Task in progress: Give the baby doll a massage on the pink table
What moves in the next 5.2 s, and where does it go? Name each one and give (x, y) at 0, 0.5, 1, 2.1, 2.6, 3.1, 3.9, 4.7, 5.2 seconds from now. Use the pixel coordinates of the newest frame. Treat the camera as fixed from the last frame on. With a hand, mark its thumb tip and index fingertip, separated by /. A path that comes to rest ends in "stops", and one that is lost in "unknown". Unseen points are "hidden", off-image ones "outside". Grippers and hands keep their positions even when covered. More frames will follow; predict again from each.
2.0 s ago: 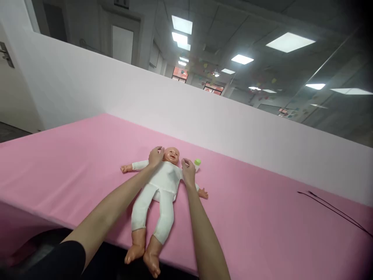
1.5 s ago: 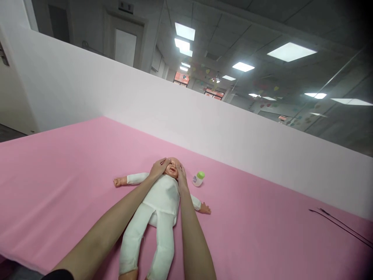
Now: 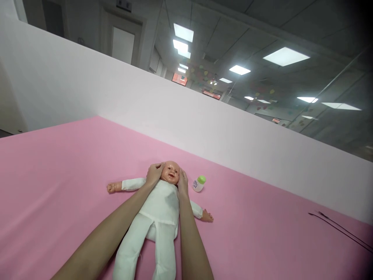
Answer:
left hand: (165, 163)/(166, 168) (169, 173)/(168, 164) (164, 173)/(163, 165) (154, 180)/(158, 174) (119, 190)/(115, 188) (141, 176)/(138, 173) (132, 173)/(131, 177) (133, 174)/(134, 177) (147, 199)/(156, 197)
right hand: (181, 168)/(177, 167) (177, 173)/(178, 168) (175, 178)/(177, 170) (176, 186)/(174, 189) (205, 227)/(212, 228) (200, 199)/(199, 197) (206, 202)/(204, 198) (205, 203)/(202, 201) (180, 215)/(172, 208)

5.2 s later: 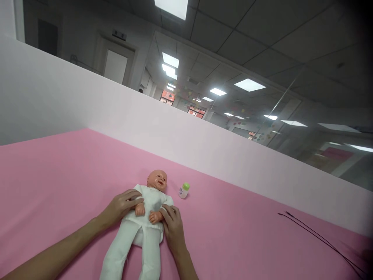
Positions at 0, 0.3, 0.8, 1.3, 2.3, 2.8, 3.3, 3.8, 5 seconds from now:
left hand: (136, 204)/(144, 202) (124, 183)/(124, 184) (136, 206)/(143, 203) (122, 182)/(120, 185) (122, 182)/(121, 184) (136, 206)/(143, 202) (125, 185)/(125, 183) (132, 193)/(135, 187) (127, 186)/(126, 186)
right hand: (165, 217)/(158, 211) (185, 206)/(184, 204) (165, 218)/(158, 210) (188, 207)/(186, 207) (186, 207)/(184, 206) (165, 217)/(160, 210) (184, 207)/(185, 204) (173, 210)/(174, 204) (180, 207)/(182, 203)

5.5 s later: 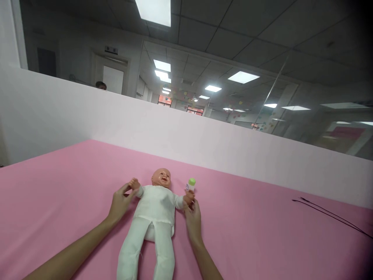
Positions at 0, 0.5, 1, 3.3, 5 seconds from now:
left hand: (136, 188)/(137, 186) (143, 197)/(147, 193) (128, 183)/(119, 173) (167, 184)/(185, 185) (129, 187)/(123, 185)
right hand: (185, 202)/(185, 198) (179, 207)/(176, 201) (199, 200)/(202, 199) (175, 186)/(175, 173) (194, 200)/(199, 204)

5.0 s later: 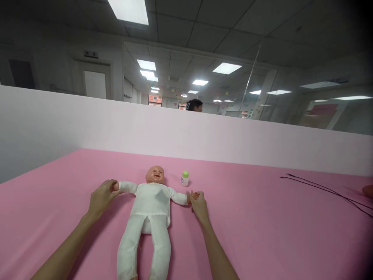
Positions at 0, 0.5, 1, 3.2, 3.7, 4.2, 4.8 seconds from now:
baby doll in white onesie: (151, 206) (151, 206) (151, 206) (150, 220) stops
left hand: (123, 188)/(117, 187) (131, 199)/(136, 193) (132, 186)/(130, 187) (132, 188)/(133, 191) (130, 199)/(131, 197) (133, 187)/(133, 194) (129, 205)/(128, 204)
right hand: (187, 191)/(193, 194) (175, 201)/(172, 194) (174, 193)/(175, 190) (173, 195)/(171, 197) (171, 203)/(171, 199) (174, 193)/(172, 198) (171, 208)/(172, 204)

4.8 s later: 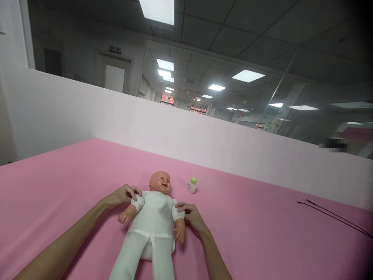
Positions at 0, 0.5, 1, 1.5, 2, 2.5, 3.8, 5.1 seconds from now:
left hand: (135, 203)/(134, 202) (140, 186)/(137, 195) (135, 207)/(136, 205) (137, 188)/(137, 182) unknown
right hand: (177, 215)/(178, 210) (179, 200)/(177, 208) (176, 215)/(177, 209) (183, 201)/(179, 199) (193, 195)/(196, 194) (195, 202)/(201, 198) (178, 191)/(176, 193) (198, 202)/(199, 201)

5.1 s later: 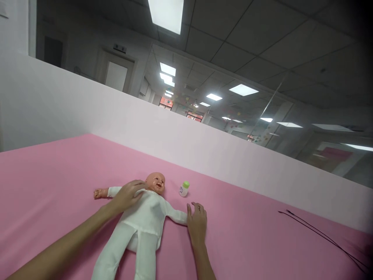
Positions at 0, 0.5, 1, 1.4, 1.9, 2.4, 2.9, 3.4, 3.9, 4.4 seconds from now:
left hand: (143, 192)/(151, 189) (181, 174)/(186, 181) (180, 182)/(198, 194) (166, 188)/(174, 182) (150, 215)/(155, 205) (140, 211)/(136, 198) (152, 203)/(149, 191) (141, 216)/(139, 201) (145, 205)/(138, 192) (155, 215)/(155, 202)
right hand: (189, 205)/(190, 204) (188, 192)/(188, 181) (179, 184)/(180, 175) (159, 201)/(167, 182) (148, 217)/(151, 201) (151, 217)/(160, 206) (154, 203)/(159, 196) (153, 226)/(158, 210) (157, 210)/(163, 202) (151, 215)/(152, 199)

